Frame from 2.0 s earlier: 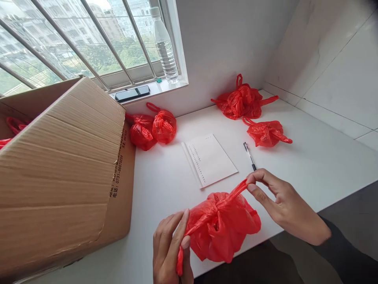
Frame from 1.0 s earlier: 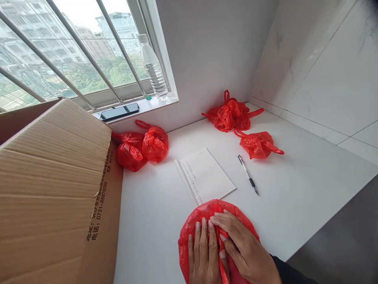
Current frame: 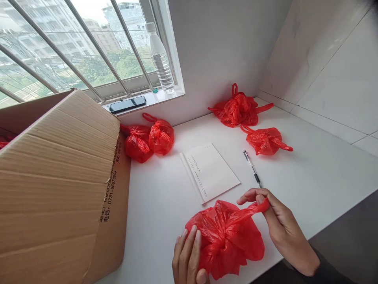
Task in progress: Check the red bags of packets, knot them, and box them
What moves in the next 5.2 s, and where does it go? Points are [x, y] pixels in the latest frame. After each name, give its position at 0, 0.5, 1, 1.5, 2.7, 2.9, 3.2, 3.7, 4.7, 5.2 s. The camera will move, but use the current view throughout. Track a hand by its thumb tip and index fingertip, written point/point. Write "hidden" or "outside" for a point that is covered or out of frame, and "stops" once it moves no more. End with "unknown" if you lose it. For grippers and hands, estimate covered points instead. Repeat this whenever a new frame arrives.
red plastic bag of packets: [226, 237] [220, 231] [227, 237] [227, 248] [240, 261] [217, 256] [182, 150] [173, 127] [176, 133] [176, 133]
red plastic bag of packets: [265, 141] [265, 141] [265, 141] [265, 141] [265, 141] [265, 141] [265, 141] [265, 141] [237, 209] [224, 248]
left hand: [201, 272]/[197, 237] [219, 240]/[216, 220] [212, 254]/[212, 228] [189, 263]/[197, 248] [220, 261]/[227, 242] [198, 236]/[204, 238] [170, 136]/[169, 138] [182, 133]/[177, 126] unknown
right hand: [259, 200]/[245, 196] [224, 241]/[216, 212] [249, 216]/[233, 202] [262, 199]/[242, 201] [263, 220]/[247, 212] [264, 210]/[250, 188] [261, 197]/[250, 188] [268, 164]/[263, 161] [252, 202]/[241, 200] [237, 243]/[220, 231]

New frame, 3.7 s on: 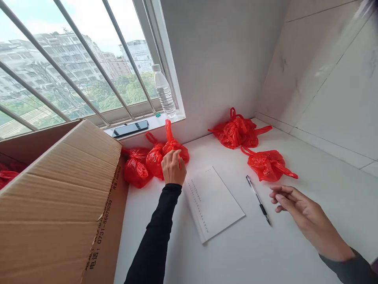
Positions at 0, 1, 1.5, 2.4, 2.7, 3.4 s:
red plastic bag of packets: [268, 166] [247, 261] outside outside outside outside
right hand: [278, 197]/[272, 191] [264, 253]/[251, 248] outside [265, 268]/[255, 261] outside/[258, 280] outside

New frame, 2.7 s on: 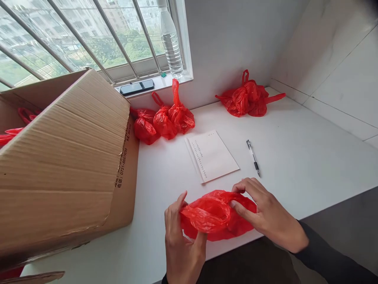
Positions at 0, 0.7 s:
red plastic bag of packets: [216, 215] [210, 220]
left hand: [199, 217]/[187, 198] [198, 225]/[189, 228]
right hand: [236, 199]/[236, 198] [238, 235]/[222, 238]

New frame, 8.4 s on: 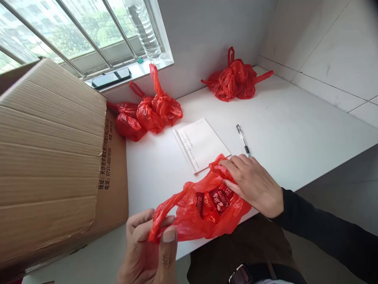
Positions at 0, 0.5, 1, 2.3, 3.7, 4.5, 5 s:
red plastic bag of packets: [208, 207] [223, 216] [252, 273] [225, 234] [188, 204] [183, 202] [183, 193]
left hand: [171, 224]/[171, 222] [143, 233]/[127, 206] [262, 228]/[245, 222] [198, 203]/[215, 188] [162, 188]/[172, 182] [153, 190]/[149, 182] [179, 196]/[184, 185]
right hand: [228, 178]/[221, 166] [271, 173]/[269, 163] [220, 239]/[204, 244] [209, 194]/[192, 189] [203, 198]/[196, 193] [203, 197]/[199, 195] [192, 206]/[189, 181]

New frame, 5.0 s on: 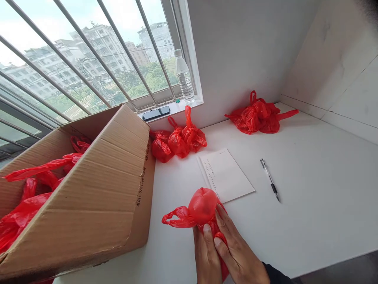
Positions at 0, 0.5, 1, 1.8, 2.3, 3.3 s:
red plastic bag of packets: [208, 223] [193, 208] [159, 164] [162, 167] stops
red plastic bag of packets: [255, 115] [255, 115] [255, 115] [256, 109] [240, 182] [235, 239]
left hand: [204, 225]/[208, 214] [179, 185]/[179, 186] [181, 170]/[174, 162] [186, 186]/[184, 176] [213, 207]/[215, 200] [214, 233]/[212, 213]
right hand: [216, 241]/[214, 210] [220, 238]/[216, 202] [250, 168]/[245, 160] [253, 107]/[254, 101] [253, 201]/[242, 180] [256, 228]/[249, 210]

